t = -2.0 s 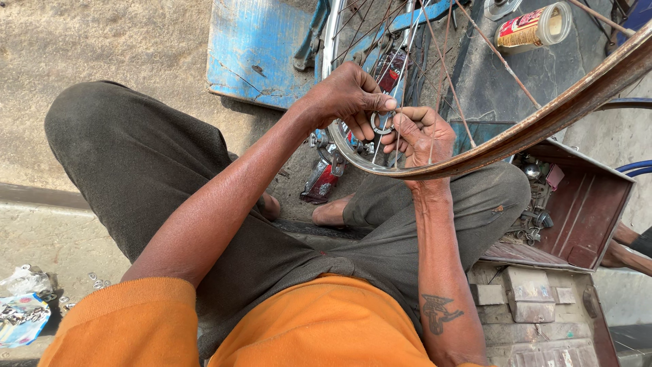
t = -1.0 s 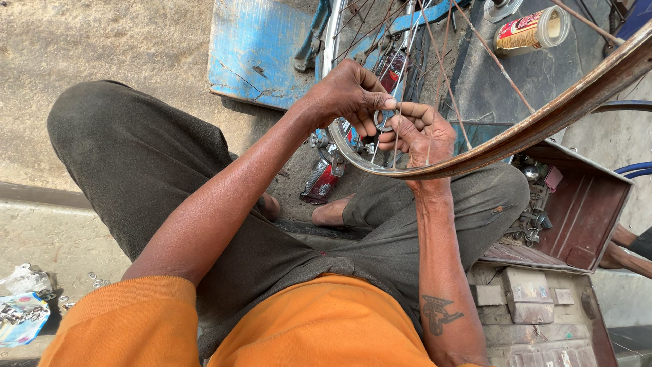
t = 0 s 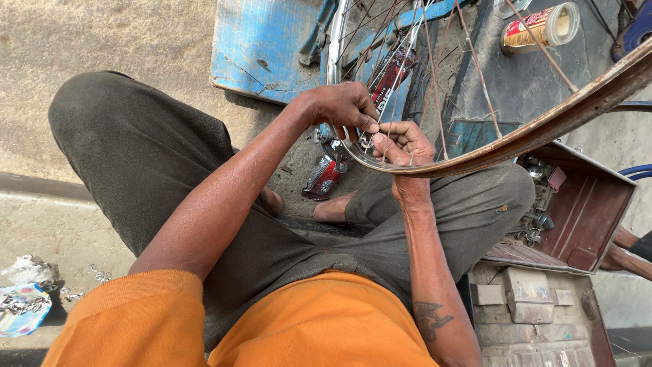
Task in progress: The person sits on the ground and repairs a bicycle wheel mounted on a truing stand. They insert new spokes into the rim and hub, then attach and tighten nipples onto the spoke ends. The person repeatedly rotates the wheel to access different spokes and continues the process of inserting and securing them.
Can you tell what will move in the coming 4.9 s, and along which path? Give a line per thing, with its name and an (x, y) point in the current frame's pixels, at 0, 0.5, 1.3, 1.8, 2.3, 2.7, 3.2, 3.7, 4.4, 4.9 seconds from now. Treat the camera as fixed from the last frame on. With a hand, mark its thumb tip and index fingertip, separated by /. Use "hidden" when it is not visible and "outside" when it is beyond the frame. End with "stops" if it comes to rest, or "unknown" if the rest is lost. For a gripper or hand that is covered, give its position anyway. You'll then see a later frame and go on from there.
rusty bicycle wheel: (464, 61) (463, 63) (474, 33) (472, 35) (466, 45) (466, 47) (470, 46) (470, 35) (464, 47) (463, 52)
round metal spoke wrench: (368, 141) (371, 148) (374, 144) (376, 142) (395, 135) (370, 138) (368, 135) (369, 138) (400, 147) (405, 167)
left hand: (375, 131)/(376, 128) (379, 148)/(376, 139) (384, 141)/(363, 117) (389, 103)/(364, 95) (399, 111)/(375, 73) (413, 113)/(389, 77) (395, 110)/(377, 106) (404, 104)/(376, 114) (408, 108)/(384, 102) (349, 47)/(338, 52)
right hand: (377, 138)/(381, 129) (387, 149)/(387, 137) (377, 145)/(369, 136) (375, 142)/(372, 131) (398, 136)/(402, 123) (372, 131)/(377, 122) (363, 137)/(370, 130) (376, 136)/(372, 120) (401, 148)/(402, 139) (406, 173)/(404, 161)

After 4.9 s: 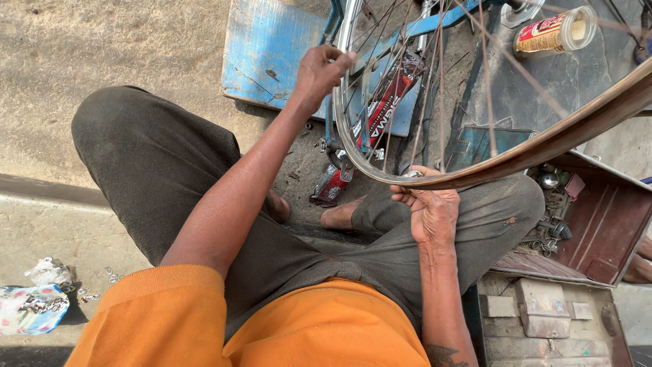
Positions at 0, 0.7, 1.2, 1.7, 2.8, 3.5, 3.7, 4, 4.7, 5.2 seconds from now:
rusty bicycle wheel: (474, 59) (475, 65) (477, 64) (477, 64) (478, 59) (480, 48) stops
round metal spoke wrench: (413, 175) (629, 192) (357, 216) (357, 217) hidden hidden hidden hidden hidden hidden
left hand: (357, 56)/(346, 62) (340, 113)/(329, 130) (323, 112)/(327, 136) (322, 112)/(330, 137) (325, 112)/(333, 137) (329, 111)/(335, 135) stops
right hand: (414, 181)/(412, 170) (650, 158)/(595, 182) (360, 214)/(361, 199) (358, 221)/(356, 209) (367, 186)/(377, 164) (368, 185)/(377, 163) stops

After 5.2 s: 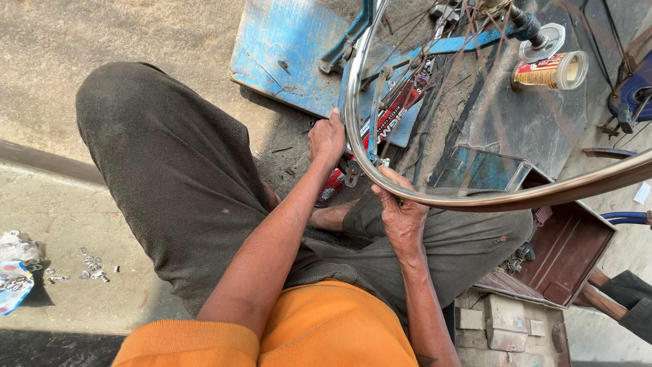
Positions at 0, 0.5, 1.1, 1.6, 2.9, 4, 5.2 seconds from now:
rusty bicycle wheel: (487, 71) (485, 73) (491, 77) (486, 82) (495, 86) (499, 76) (515, 71)
round metal spoke wrench: hidden hidden hidden (392, 214) (386, 143) hidden (394, 169)
left hand: (334, 109)/(337, 133) (335, 109)/(339, 136) (349, 95)/(341, 112) (414, 132)/(394, 100) (427, 114)/(398, 125) (383, 148)/(381, 138) (397, 169)/(404, 163)
right hand: (373, 188)/(383, 168) (370, 184)/(379, 166) (364, 178)/(372, 160) (387, 186)/(385, 179) (384, 155)/(395, 137) (386, 152)/(389, 133) (411, 187)/(394, 160)

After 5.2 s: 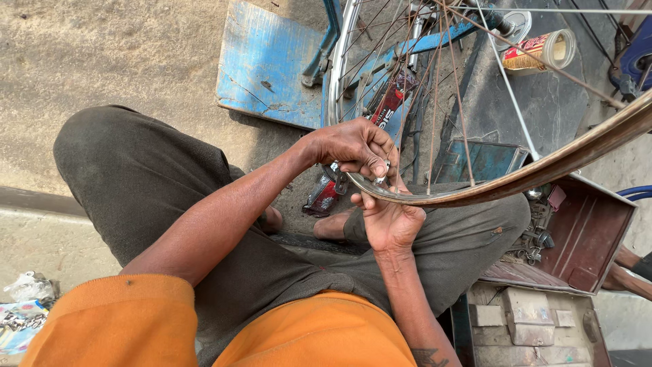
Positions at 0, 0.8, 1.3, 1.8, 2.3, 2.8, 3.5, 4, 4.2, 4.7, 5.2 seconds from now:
rusty bicycle wheel: (469, 69) (461, 66) (465, 73) (466, 71) (463, 73) (498, 0) stops
round metal spoke wrench: (382, 173) (370, 170) (364, 168) (365, 166) (374, 143) (444, 123) (437, 98) (548, 11) outside hidden hidden
bent rusty spoke: hidden hidden hidden hidden (380, 108) (391, 90) (390, 85) (396, 76) (392, 75) (390, 73) (382, 41)
left hand: (384, 173)/(391, 167) (382, 148)/(364, 141) (375, 130)/(369, 124) (378, 120)/(379, 118) (383, 110)/(382, 109) (389, 91)/(399, 95) (393, 99)/(402, 95) (390, 99)/(399, 92) (388, 100)/(395, 92) (387, 99)/(390, 98) (371, 66)/(373, 60)
right hand: (399, 190)/(381, 165) (371, 161)/(364, 153) (367, 155)/(362, 152) (372, 165)/(367, 160) (368, 150)/(367, 141) (456, 88)/(449, 82) (448, 47)/(438, 37) (521, 98)/(516, 77) outside (540, 30)/(528, 15) (517, 14)/(513, 4)

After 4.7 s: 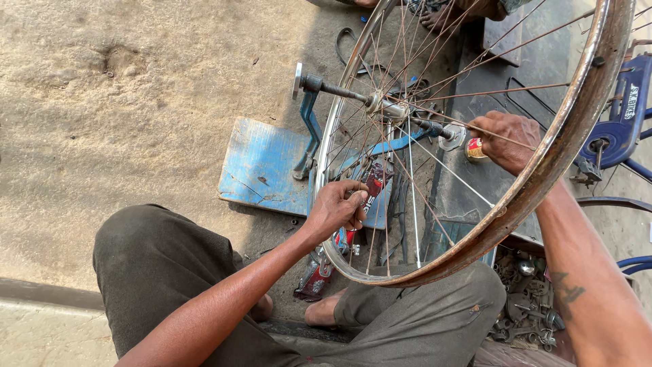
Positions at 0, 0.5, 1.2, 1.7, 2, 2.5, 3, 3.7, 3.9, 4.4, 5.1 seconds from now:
red Sigma spoke packet: (346, 230) (346, 230) (346, 230) (346, 230) (346, 230) (346, 230) (346, 230) (346, 230) (346, 230) (375, 220) (363, 207)
bent rusty spoke: (364, 171) (354, 148) (351, 138) (352, 118) (354, 107) (333, 104) (321, 107) (301, 95) (291, 95) (279, 101) (207, 155)
left hand: (363, 193)/(367, 191) (347, 167)/(349, 161) (337, 151)/(341, 148) (348, 136)/(339, 118) (332, 104)/(338, 98) (310, 101)/(316, 101) (282, 104)/(288, 106) (251, 83)/(260, 91) (235, 84)/(242, 92) (209, 92)/(217, 102) (158, 145)/(169, 149)
right hand: (482, 136)/(470, 125) (461, 125)/(457, 118) (468, 125)/(463, 120) (425, 120)/(417, 117) (415, 118)/(412, 119) (421, 160)/(415, 157) (378, 165)/(376, 153) (360, 200)/(352, 195) (365, 194)/(358, 191) (370, 215)/(370, 220) (360, 211)/(345, 222)

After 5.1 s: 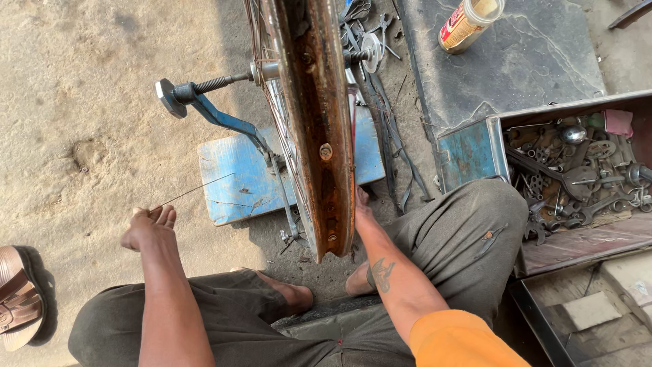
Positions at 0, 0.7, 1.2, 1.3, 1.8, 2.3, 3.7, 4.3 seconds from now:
red Sigma spoke packet: (352, 163) (344, 171) (358, 169) (362, 165) (353, 173) (343, 181) (332, 202) (332, 202)
bent rusty spoke: (188, 193) (202, 184) (211, 177) stops
shiny silver spoke: hidden hidden hidden hidden hidden hidden (540, 208) (445, 61)
left hand: (135, 210)/(148, 207) (305, 253)/(301, 252) (350, 241)/(346, 226) (351, 243)/(347, 228) (355, 248)/(349, 233) (343, 252)/(337, 235) (427, 263)/(409, 256) (217, 108)/(231, 99)
right hand: (350, 169)/(344, 186) (330, 198)/(342, 196) (345, 151)/(350, 150) (341, 158)/(350, 149) (336, 154)/(343, 150) (346, 128)/(346, 131) outside (550, 54)/(555, 48)

